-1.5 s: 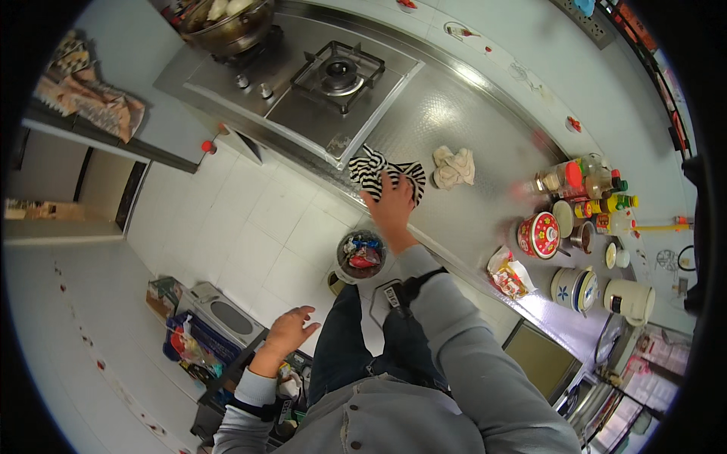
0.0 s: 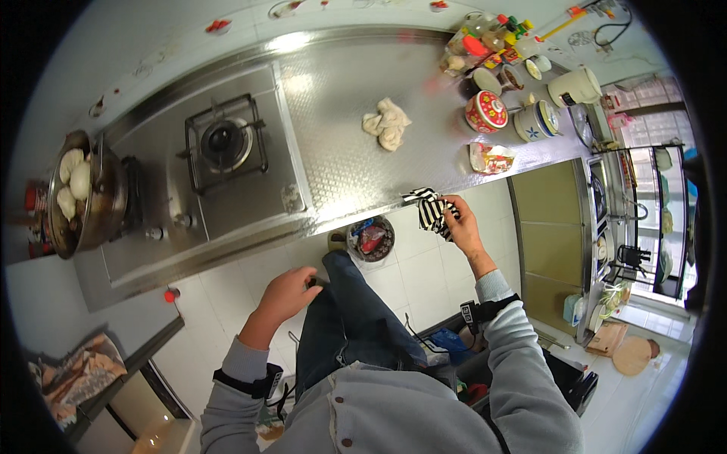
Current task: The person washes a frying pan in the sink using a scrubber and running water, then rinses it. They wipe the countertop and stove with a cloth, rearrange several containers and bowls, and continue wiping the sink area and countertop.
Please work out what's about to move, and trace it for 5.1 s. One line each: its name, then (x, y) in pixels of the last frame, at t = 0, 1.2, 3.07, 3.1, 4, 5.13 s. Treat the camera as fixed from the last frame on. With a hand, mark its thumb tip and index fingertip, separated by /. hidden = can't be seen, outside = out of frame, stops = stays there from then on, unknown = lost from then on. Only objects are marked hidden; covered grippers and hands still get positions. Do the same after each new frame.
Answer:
black and white striped cloth: (433, 211) (442, 199) hidden hidden hidden (470, 147)
beige cleaning cloth: (386, 123) (380, 136) (305, 61) (289, 64) (334, 38) (298, 6)
left hand: (319, 289)/(313, 273) (373, 148)/(378, 135) (297, 206)/(285, 188) (295, 207)/(283, 188) (261, 252)/(250, 233) (250, 269)/(241, 250)
right hand: (443, 213)/(439, 202) (452, 213)/(445, 197) (312, 61)/(309, 57) (302, 61)/(298, 57) (350, 39)/(340, 31) (319, 8)/(320, 6)

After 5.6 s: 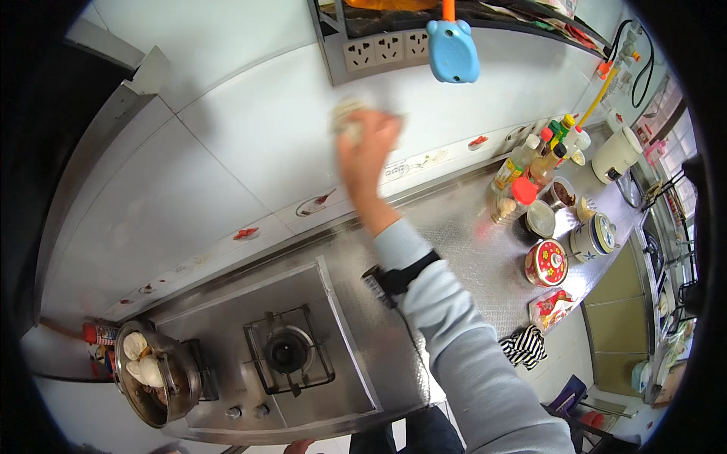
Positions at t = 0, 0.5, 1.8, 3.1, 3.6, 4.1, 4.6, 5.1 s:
beige cleaning cloth: (353, 118) (425, 102) (544, 63) (389, 320) (412, 327) stops
clear jar with red lid: (513, 199) (513, 199) (513, 199) (513, 199) (491, 189) (472, 180) (471, 181) (485, 180)
red floral enamel pot: (544, 264) (544, 264) (544, 264) (544, 264) (544, 264) (544, 264) (531, 266) (478, 244)
red floral pot lid: (551, 262) (551, 262) (551, 262) (551, 262) (551, 262) (551, 262) (535, 263) (481, 240)
left hand: outside/(309, 440) (327, 450)/(314, 433) (327, 451)/(313, 429) (349, 451)/(341, 433) (358, 453)/(348, 434) (389, 413)/(387, 390) (462, 203)/(433, 183) (457, 203)/(437, 196)
right hand: (351, 132)/(357, 117) (413, 92)/(434, 78) (529, 61)/(540, 60) (406, 314)/(401, 304) (483, 197)/(500, 192) (552, 258)/(559, 247) (557, 265)/(554, 258) (505, 247)/(504, 236)

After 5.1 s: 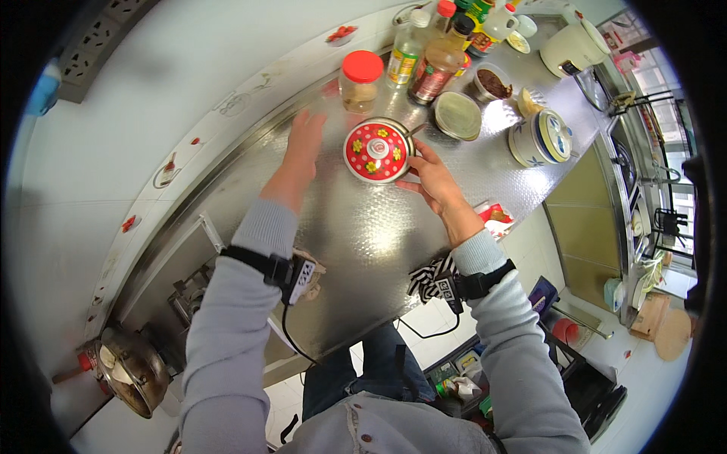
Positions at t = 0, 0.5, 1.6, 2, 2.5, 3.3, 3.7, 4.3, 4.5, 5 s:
red floral enamel pot: (378, 153) (313, 124) (322, 129) (325, 119) (325, 121) (313, 128) (325, 121) (316, 137) (292, 168) (253, 196)
red floral pot lid: (376, 150) (309, 119) (299, 109) (299, 106) (293, 109) (299, 113) (324, 118) (313, 135) (287, 167) (248, 195)
blue and white lidded ceramic jar: (541, 138) (541, 138) (541, 138) (541, 138) (541, 138) (541, 138) (541, 138) (507, 139) (497, 149) (455, 171)
left hand: (329, 115)/(312, 109) (266, 127)/(283, 133) (335, 126)/(271, 105) (341, 132)/(294, 101) (340, 156)/(317, 121) (330, 167)/(304, 134) (336, 149)/(306, 97) (320, 164)/(302, 105) (299, 196)/(276, 137) (265, 221)/(233, 171)
right hand: (406, 157)/(409, 141) (394, 142)/(393, 130) (547, 139)/(531, 134) (542, 148)/(527, 144) (540, 161)/(527, 163) (305, 113)/(303, 97) (362, 150)/(365, 138) (519, 165)/(520, 147) (518, 178)/(522, 154) (480, 199)/(484, 164)

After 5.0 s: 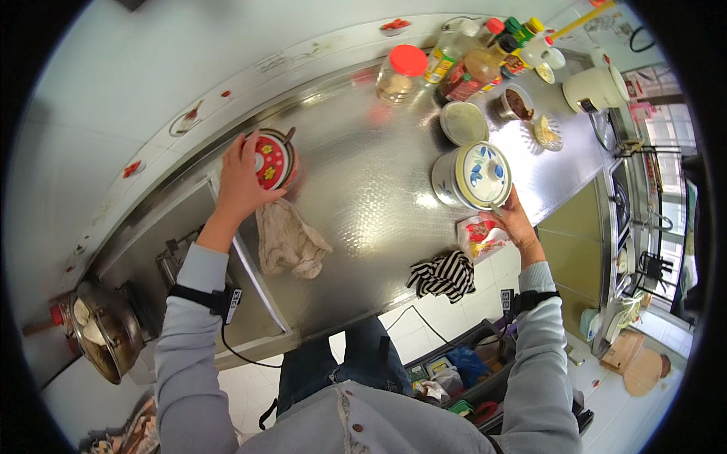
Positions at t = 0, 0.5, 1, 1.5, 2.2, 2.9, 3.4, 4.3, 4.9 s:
black and white striped cloth: (442, 276) (442, 276) (442, 276) (442, 276) (442, 276) (442, 276) (354, 270) (371, 241) (371, 241)
beige cleaning cloth: (291, 239) (291, 239) (291, 239) (373, 211) (348, 259) (398, 174) (534, 184) (358, 288) (232, 320)
red floral enamel pot: (271, 162) (264, 144) (259, 151) stops
red floral pot lid: (267, 160) (260, 141) (248, 146) stops
blue and white lidded ceramic jar: (473, 176) (349, 128) (327, 110) stops
red and white packet: (482, 235) (482, 235) (482, 235) (482, 235) (492, 237) (347, 191) (333, 192) stops
left hand: (277, 190)/(256, 132) (285, 160)/(241, 118) (242, 191)/(200, 173) (286, 283)/(263, 256) (479, 254)/(478, 228) (362, 199)/(339, 187) (347, 287)/(353, 267) (350, 366)/(325, 358) (339, 406)/(322, 403)
right hand: (488, 207)/(496, 175) (363, 165)/(385, 124) (315, 186)/(333, 161) (339, 245)/(343, 219) (329, 290)/(326, 270) (398, 199)/(380, 181) (528, 196)/(528, 177) (353, 310)/(336, 295) (233, 328)/(219, 323)

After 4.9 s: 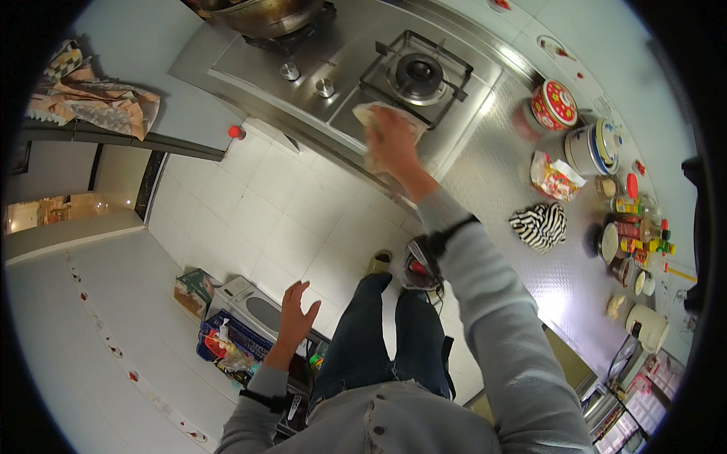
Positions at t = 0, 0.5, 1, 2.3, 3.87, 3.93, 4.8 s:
beige cleaning cloth: (387, 131) (435, 200) (415, 215) (296, 72) (458, 205) (457, 203) (508, 260)
left hand: (317, 304)/(306, 285) (317, 301)/(310, 282) (298, 308)/(290, 291) (211, 238)/(211, 228) (216, 187)/(224, 172) (231, 198)/(239, 183) unknown
right hand: (375, 135)/(372, 116) (424, 231)/(419, 205) (422, 203)/(419, 184) (291, 82)/(282, 74) (429, 209)/(450, 193) (435, 209)/(454, 193) (491, 275)/(505, 254)

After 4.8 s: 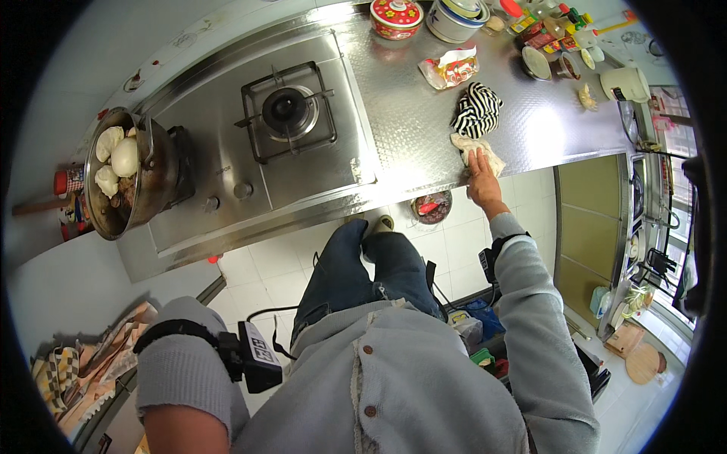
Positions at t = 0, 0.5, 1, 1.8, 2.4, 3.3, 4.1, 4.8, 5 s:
beige cleaning cloth: (477, 153) (481, 154) (459, 165) (536, 146) (571, 135) (620, 144) (642, 250) (630, 257) (627, 255)
right hand: (476, 176)/(471, 151) (475, 175)/(471, 150) (456, 192)/(450, 168) (531, 162)/(530, 147) (569, 150)/(569, 135) (614, 147)/(615, 146) (644, 256)/(646, 252) (635, 263)/(635, 264) (631, 258)/(630, 260)

